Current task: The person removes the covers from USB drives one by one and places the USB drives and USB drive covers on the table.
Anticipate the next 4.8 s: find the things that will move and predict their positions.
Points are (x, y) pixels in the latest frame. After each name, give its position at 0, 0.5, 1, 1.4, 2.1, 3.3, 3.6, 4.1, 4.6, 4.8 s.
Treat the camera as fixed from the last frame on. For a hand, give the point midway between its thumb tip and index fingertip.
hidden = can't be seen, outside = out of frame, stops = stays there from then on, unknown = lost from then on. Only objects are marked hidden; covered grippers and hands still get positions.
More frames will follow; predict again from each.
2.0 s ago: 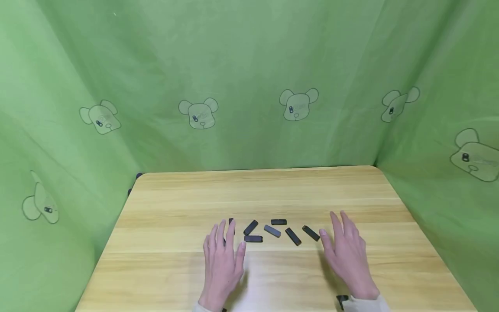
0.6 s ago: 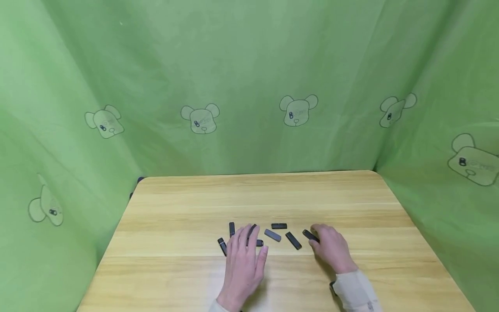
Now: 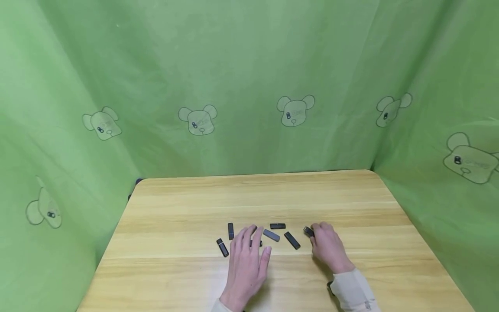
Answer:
black USB drive: (310, 232) (309, 225) (299, 218) (291, 210) (278, 211) (265, 230) (262, 232) (264, 230) (280, 231) (287, 213)
left hand: (277, 235) (273, 232) (271, 226) (274, 218) (280, 211) (276, 224) (273, 224) (274, 222) (222, 194) (228, 197)
right hand: (323, 232) (320, 226) (310, 220) (302, 212) (291, 214) (276, 240) (275, 241) (278, 240) (292, 241) (299, 219)

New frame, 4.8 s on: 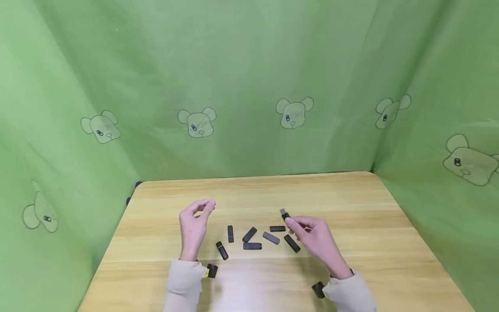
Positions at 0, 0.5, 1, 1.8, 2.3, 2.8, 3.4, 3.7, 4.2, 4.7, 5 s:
black USB drive: (285, 216) (304, 194) (315, 192) (316, 194) (315, 197) stops
left hand: (226, 200) (219, 198) (217, 201) (219, 200) (217, 201) (218, 202) (218, 200) (219, 201) (219, 203) (218, 202) (213, 193)
right hand: (298, 222) (316, 197) (326, 194) (328, 195) (327, 199) (333, 194) (323, 194) (317, 204) (314, 221) (317, 229) (320, 229)

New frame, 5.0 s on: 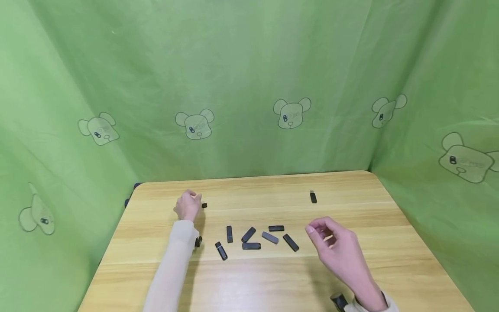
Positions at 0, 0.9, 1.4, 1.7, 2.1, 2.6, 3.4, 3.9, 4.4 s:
black USB drive: (291, 243) (291, 243) (291, 243) (291, 243) (291, 243) (291, 243) (292, 243) (293, 241) (290, 226)
left hand: (211, 194) (221, 216) (233, 231) (235, 233) (239, 236) (239, 238) (242, 238) (243, 239) (247, 236)
right hand: (318, 228) (323, 229) (321, 229) (318, 230) (316, 234) (310, 240) (306, 244) (306, 245) (302, 233)

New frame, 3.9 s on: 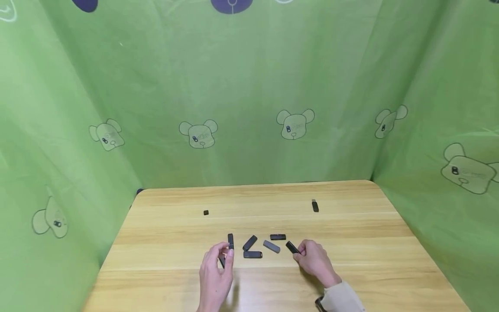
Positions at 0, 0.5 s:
black USB drive: (294, 249) (291, 233)
right hand: (308, 254) (303, 241)

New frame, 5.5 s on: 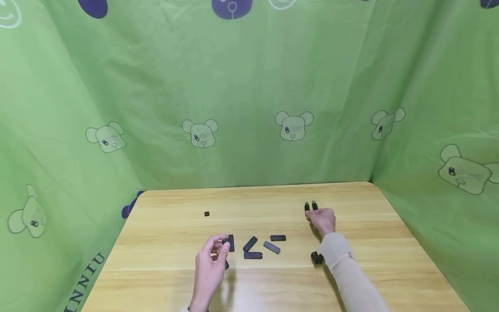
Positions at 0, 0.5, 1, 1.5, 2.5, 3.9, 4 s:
small black USB cap: (225, 241) (228, 241) (229, 242) (228, 233) (219, 212) (214, 212) (214, 212)
left hand: (241, 239) (244, 238) (245, 239) (242, 232) (233, 211) (228, 212) (228, 212)
right hand: (318, 213) (320, 214) (321, 213) (323, 211) (311, 227) (306, 262) (307, 262)

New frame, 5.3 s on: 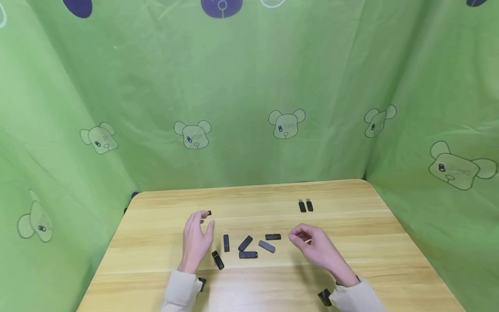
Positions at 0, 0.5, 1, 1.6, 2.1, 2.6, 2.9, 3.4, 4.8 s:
black USB drive: (273, 237) (273, 237) (273, 237) (273, 237) (273, 237) (275, 236) (276, 235) (277, 228) (258, 230)
left hand: (225, 217) (233, 235) (240, 239) (241, 241) (241, 241) (240, 242) (240, 242) (241, 241) (257, 226)
right hand: (301, 236) (297, 231) (294, 227) (289, 234) (289, 236) (291, 238) (292, 240) (291, 234) (272, 236)

